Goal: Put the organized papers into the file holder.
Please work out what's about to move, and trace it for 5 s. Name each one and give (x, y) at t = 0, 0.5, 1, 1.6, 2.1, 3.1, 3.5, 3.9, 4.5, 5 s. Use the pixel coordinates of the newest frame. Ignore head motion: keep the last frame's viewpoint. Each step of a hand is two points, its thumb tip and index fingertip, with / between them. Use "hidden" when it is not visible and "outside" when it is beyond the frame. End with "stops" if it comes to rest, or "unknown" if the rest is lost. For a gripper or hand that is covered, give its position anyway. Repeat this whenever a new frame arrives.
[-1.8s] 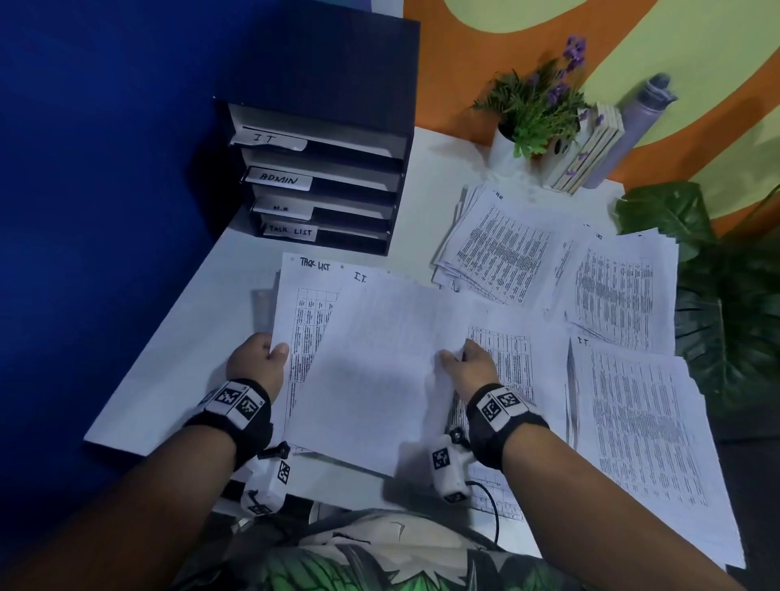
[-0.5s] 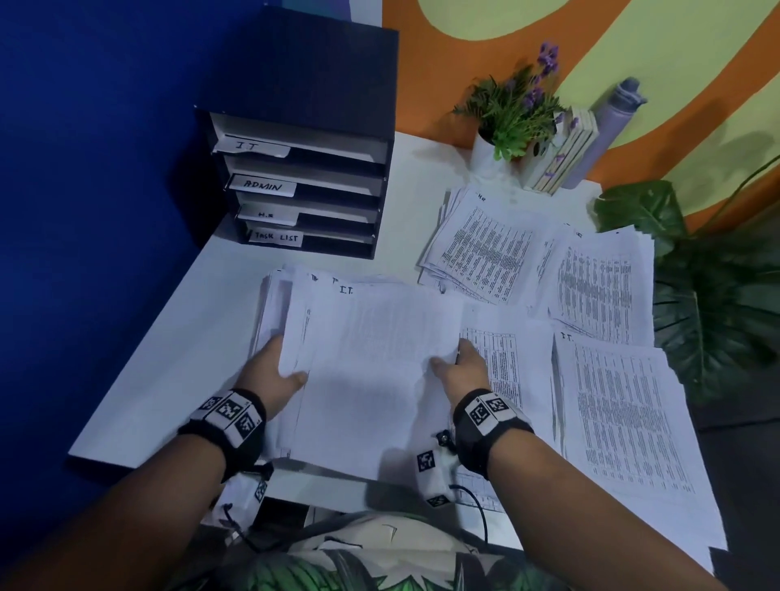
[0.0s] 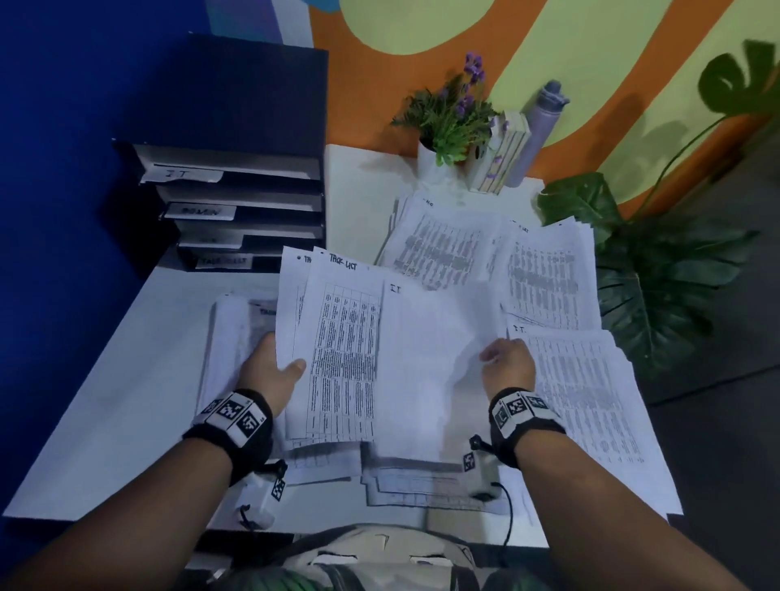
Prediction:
near-blank sheet labeled I.T.: (436, 372) (577, 395) (593, 410) stops
printed sheets labeled TASK LIST: (341, 351) (421, 362) (446, 366) (439, 403) (432, 393) (441, 315) (570, 275) (549, 267) (550, 274) (550, 274)
printed sheets labeled TASKLIST: (238, 353) (238, 353) (238, 353) (238, 353) (238, 353) (238, 353) (238, 353) (238, 353) (238, 353) (309, 418)
left hand: (301, 358)/(295, 337) (369, 364)/(360, 343) (378, 345)/(373, 340) (324, 358)/(321, 340) (300, 398)/(263, 366) (360, 319)/(346, 291) (333, 358)/(313, 330) (323, 370)/(291, 342) (294, 385)/(251, 358) (297, 429)/(279, 388)
right hand: (505, 367)/(487, 356) (617, 392)/(613, 385) (507, 356)/(529, 363) (499, 375)/(501, 355) (483, 361)/(474, 346) (520, 312)/(503, 303) (619, 295)/(614, 285) (595, 281)/(584, 264) (463, 303)/(452, 293) (352, 379)/(369, 384)

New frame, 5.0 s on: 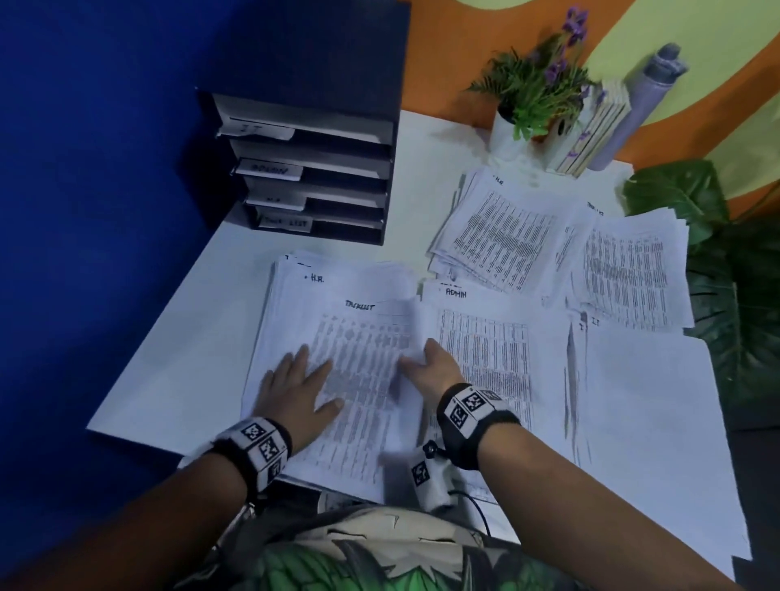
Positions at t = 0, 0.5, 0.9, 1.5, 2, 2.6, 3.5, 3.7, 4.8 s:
printed sheets labeled TASKLIST: (353, 388) (366, 378) (373, 377) (407, 388) (398, 388) (422, 317) (681, 257) (649, 254) (627, 270)
printed sheet labeled H.R.: (307, 305) (304, 310) (319, 320) (314, 346) (322, 328) (335, 268) (473, 323) (475, 324) (495, 324)
left hand: (339, 396)/(326, 354) (296, 338)/(279, 326) (308, 350)/(301, 345) (309, 351)/(305, 334) (318, 335)/(311, 317) (353, 287)/(342, 274) (435, 300)/(425, 288) (440, 301)/(426, 289) (409, 286)/(401, 284)
right hand: (399, 356)/(415, 363) (433, 350)/(443, 344) (438, 355)/(453, 349) (475, 366)/(491, 351) (466, 353)/(483, 347) (495, 333)/(510, 307) (737, 301)/(731, 281) (714, 292)/(700, 270) (565, 315)/(572, 311)

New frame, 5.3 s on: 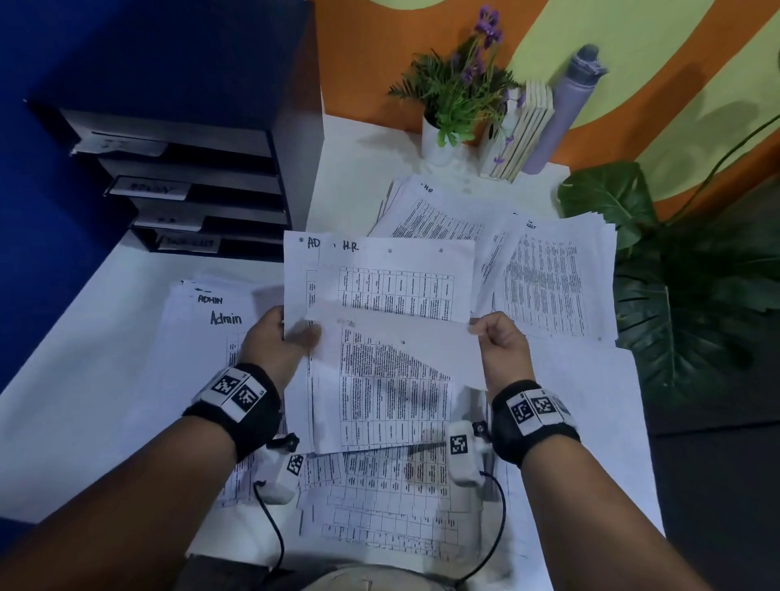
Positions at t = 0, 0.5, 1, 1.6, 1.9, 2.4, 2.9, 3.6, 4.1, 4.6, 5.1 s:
printed sheet labeled H.R.: (392, 347) (424, 290) (453, 243) (452, 250) stops
printed sheet labeled ADMIN: (300, 341) (321, 332) (276, 341) (407, 397) (391, 412) (391, 404) (391, 404) (391, 404) (391, 404) (391, 404) hidden
printed sheets labeled Admin: (207, 366) (207, 366) (207, 366) (207, 366) (207, 366) (207, 366) (279, 398) (285, 392) (264, 400) (275, 400) (348, 391)
text sheets labeled I.T.: hidden hidden hidden hidden hidden hidden hidden (161, 371) (172, 377) (182, 383) (193, 388)
left hand: (319, 323)/(310, 312) (275, 313)/(274, 308) (213, 338)/(212, 327) (340, 434)/(339, 412) (281, 443)/(298, 412) (206, 413)/(187, 367) (168, 382)/(163, 359) (160, 392)/(139, 363) (171, 382)/(161, 404) (161, 388)/(153, 378) (166, 400)/(149, 359)
right hand: (470, 336)/(471, 333) (477, 315)/(499, 280) (478, 270)/(486, 236) (463, 363)/(486, 320) (457, 394)/(486, 344) (288, 379)/(302, 367) (313, 382)/(342, 360) (330, 371)/(361, 356) (315, 375)/(336, 363) (335, 385)/(335, 366) (408, 382)/(422, 334)

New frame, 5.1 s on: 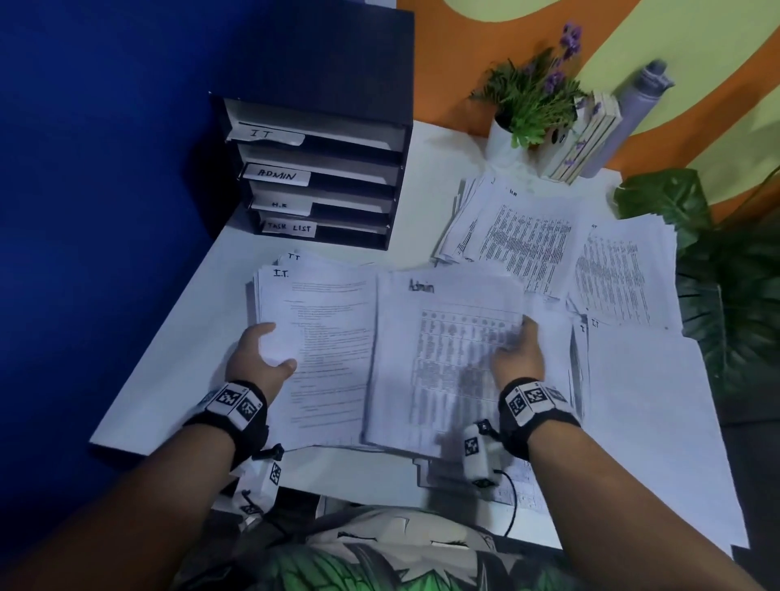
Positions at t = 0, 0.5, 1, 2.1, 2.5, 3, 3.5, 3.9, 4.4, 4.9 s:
printed sheets labeled Admin: (448, 363) (523, 372) stops
text sheets labeled I.T.: (319, 353) (349, 348) (367, 354) (376, 358) (396, 328) (465, 319) (638, 390) (654, 420) stops
printed sheet labeled ADMIN: hidden hidden hidden hidden hidden hidden (479, 337) (465, 336) (393, 365) (363, 378)
printed sheets labeled H.R.: hidden hidden hidden hidden hidden (311, 331) (311, 331) (311, 331) (311, 331) (291, 353)
left hand: (292, 363)/(274, 327) (309, 365)/(281, 330) (305, 354)/(301, 342) (300, 349)/(294, 354) (324, 325)/(323, 339) (419, 310)/(409, 312) (438, 330)/(445, 311) (419, 339)/(434, 311) (295, 357)/(283, 319) (292, 374)/(276, 320)
right hand: (507, 356)/(518, 314) (438, 329)/(452, 308) (433, 346)/(436, 351) (438, 365)/(433, 351) (452, 328)/(462, 318) (532, 315)/(537, 302) (712, 398)/(716, 373) (553, 337)/(555, 319) (437, 349)/(444, 354) (411, 350)/(419, 357)

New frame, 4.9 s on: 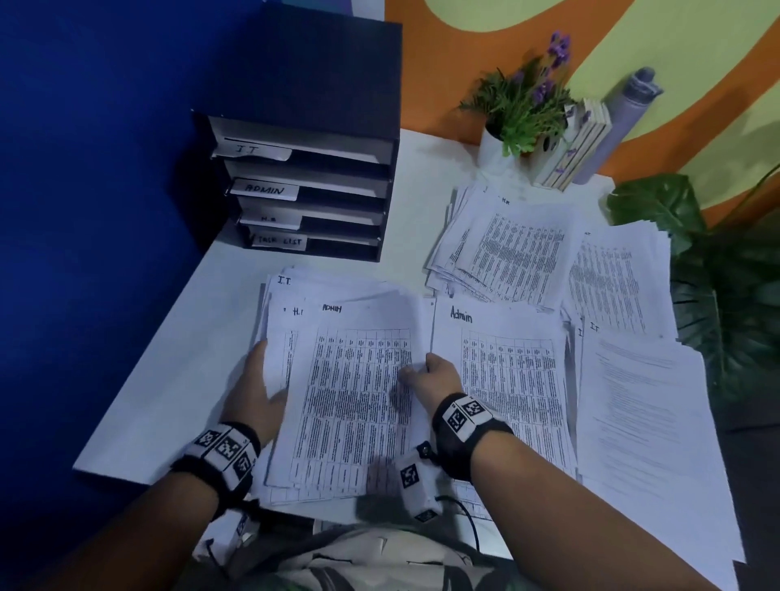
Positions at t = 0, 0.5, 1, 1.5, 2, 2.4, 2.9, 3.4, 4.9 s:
printed sheet labeled ADMIN: (353, 396) (358, 389) (374, 373) (376, 373) (385, 371) (414, 374) (517, 386) stops
printed sheets labeled H.R.: (280, 372) (287, 376) (303, 367) (308, 362) (315, 354) (330, 383) (364, 382) (369, 384) (414, 298)
left hand: (282, 392)/(265, 337) (282, 362)/(275, 359) (296, 357)/(290, 342) (309, 375)/(293, 358) (292, 354)/(286, 334) (294, 359)/(284, 365) (301, 352)/(295, 352) (288, 359)/(267, 306) (324, 305)/(309, 265)
right hand: (403, 366)/(411, 372) (416, 366)/(424, 371) (431, 369)/(432, 363) (425, 370)/(435, 374) (438, 376)/(441, 368) (487, 371)/(476, 359) (432, 348)/(447, 332) (454, 362)/(461, 365) (469, 331)/(481, 319)

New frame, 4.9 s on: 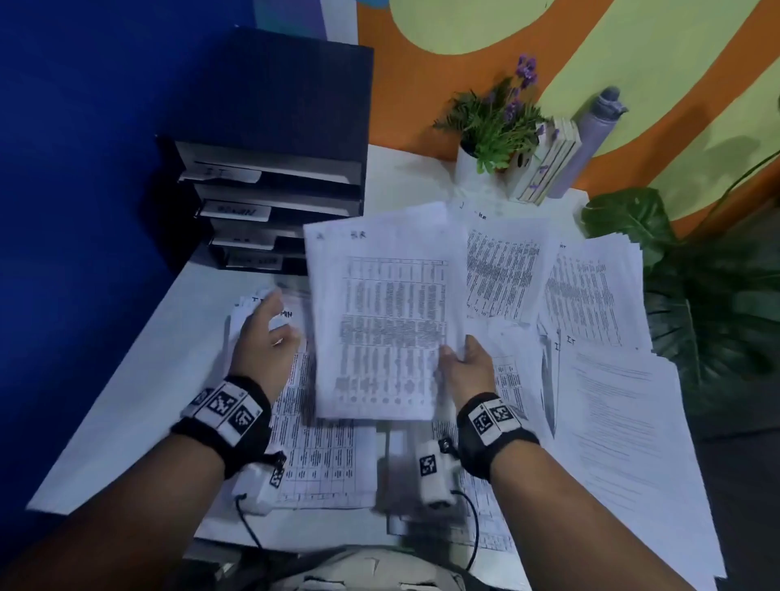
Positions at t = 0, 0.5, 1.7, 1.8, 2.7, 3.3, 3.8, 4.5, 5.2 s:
printed sheets labeled H.R.: (388, 317) (495, 255) (480, 265) stops
bunch of printed sheets labeled ADMIN: (305, 420) (305, 420) (347, 399) (343, 403) (351, 396) (355, 389) (464, 406) (485, 396) (485, 396)
faintly printed sheets labeled I.T.: hidden hidden hidden hidden hidden (249, 347) (249, 347) (338, 395) (347, 405)
left hand: (294, 327)/(278, 287) (315, 405)/(286, 358) (267, 386)/(254, 386) (263, 391)/(251, 370) (260, 401)/(252, 386) (290, 381)/(300, 377) (297, 414)/(272, 369) (257, 395)/(240, 367) (267, 413)/(250, 378)
right hand: (444, 349)/(457, 336) (542, 289)/(545, 286) (404, 389)/(411, 388) (398, 393)/(404, 392) (413, 382)/(418, 388) (416, 378)/(423, 358) (513, 397)/(534, 348) (403, 386)/(407, 376) (403, 388)/(421, 385)

